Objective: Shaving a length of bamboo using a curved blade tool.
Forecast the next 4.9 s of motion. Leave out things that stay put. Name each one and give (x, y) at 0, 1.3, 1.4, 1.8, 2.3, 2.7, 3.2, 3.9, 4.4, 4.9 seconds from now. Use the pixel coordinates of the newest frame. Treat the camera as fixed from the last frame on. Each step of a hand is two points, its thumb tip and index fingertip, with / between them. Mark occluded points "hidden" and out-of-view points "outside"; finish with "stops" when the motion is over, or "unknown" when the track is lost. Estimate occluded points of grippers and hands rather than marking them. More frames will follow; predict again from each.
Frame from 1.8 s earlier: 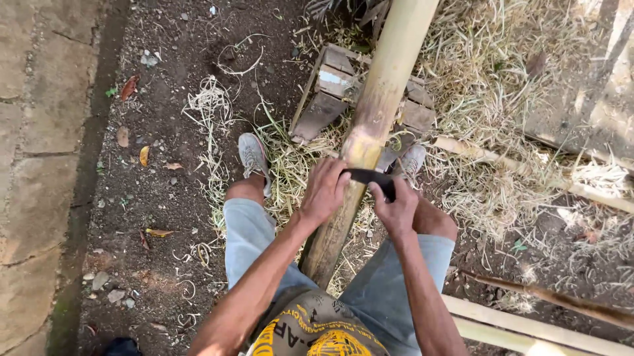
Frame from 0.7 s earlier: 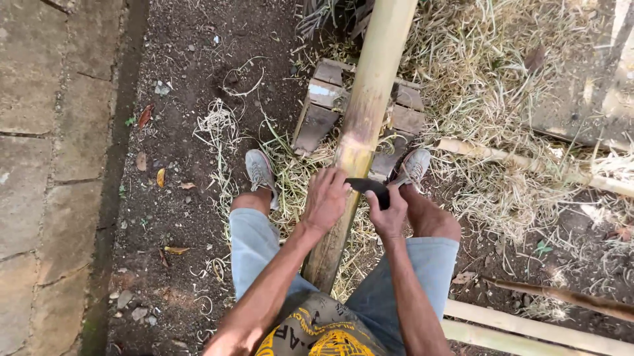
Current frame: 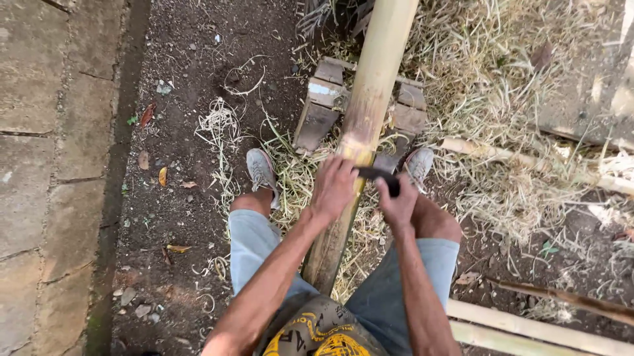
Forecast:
curved dark sickle blade: (382, 175) (379, 150) (392, 132) (389, 150) (376, 173) (373, 174) (373, 138) (370, 133) (358, 147) (368, 141)
left hand: (354, 172)/(353, 172) (345, 229)/(340, 198) (358, 224)/(334, 199) (344, 198)/(321, 176) (346, 166)/(345, 169) (346, 165)/(342, 169) (340, 132)/(331, 136) (335, 131)/(327, 138) (325, 148)/(323, 151) (334, 138)/(326, 144)
right hand: (380, 179)/(389, 183) (386, 164)/(391, 169) (398, 155)/(407, 167) (395, 172)/(397, 182) (381, 186)/(391, 191) (373, 183)/(381, 178) (394, 158)/(396, 149) (387, 150)/(388, 142) (377, 162)/(381, 150) (389, 159)/(391, 150)

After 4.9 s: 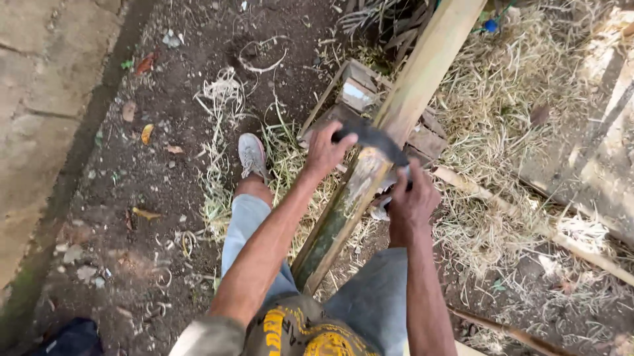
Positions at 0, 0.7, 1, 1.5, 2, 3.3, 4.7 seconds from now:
curved dark sickle blade: (386, 146) (390, 152) (397, 150) (404, 137) (394, 156) (397, 149) (388, 160)
left hand: (354, 135)/(342, 140) (359, 134)/(350, 135) (365, 134)/(355, 137) (365, 133)/(358, 133) (356, 142)/(351, 138) (376, 124)/(367, 122) (362, 147)/(356, 142)
right hand: (404, 168)/(407, 160) (404, 173)/(407, 164) (411, 172)/(417, 162) (416, 160)/(421, 153) (407, 175)/(414, 163) (404, 178)/(408, 170) (393, 187)/(399, 178)

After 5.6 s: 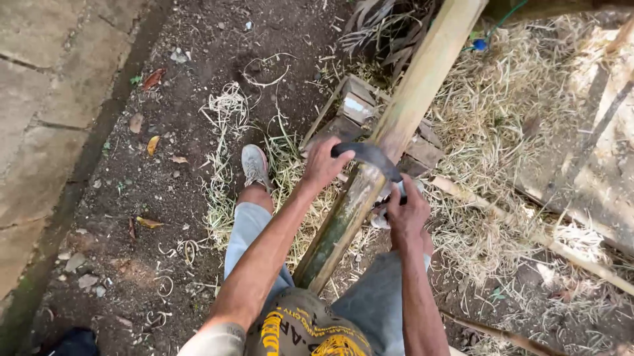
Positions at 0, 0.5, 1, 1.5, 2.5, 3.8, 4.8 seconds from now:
curved dark sickle blade: (381, 162) (376, 170) (377, 181) (378, 191) (377, 172) (375, 195) (375, 174)
left hand: (351, 152)/(344, 154) (350, 127)/(350, 138) (338, 138)/(342, 145) (334, 147)/(341, 154) (334, 131)/(339, 139) (339, 136)/(345, 140) (332, 135)/(336, 128)
right hand: (394, 185)/(398, 173) (394, 189)/(403, 186) (416, 197)/(437, 184) (434, 178)/(426, 182) (433, 157)/(425, 162) (429, 174)/(421, 177) (433, 150)/(423, 156)

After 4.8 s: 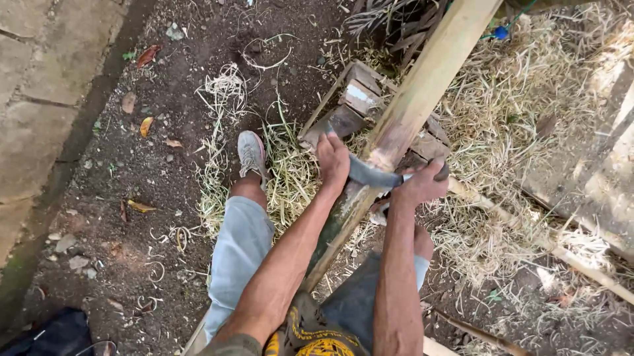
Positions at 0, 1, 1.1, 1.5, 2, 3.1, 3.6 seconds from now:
curved dark sickle blade: (376, 178) (380, 173) (383, 162) (378, 187) (353, 235) (380, 219) (379, 221)
left hand: (334, 135)/(338, 127) (336, 125)/(346, 134) (339, 122)/(346, 125) (336, 142)/(337, 144) (327, 190)/(333, 198) (357, 206)/(355, 209) (358, 207)/(354, 210)
right hand: (439, 158)/(428, 163) (443, 152)/(443, 147) (444, 149)/(441, 145) (443, 177)/(436, 178) (364, 253)/(364, 242) (374, 221)/(386, 228) (373, 224)/(384, 230)

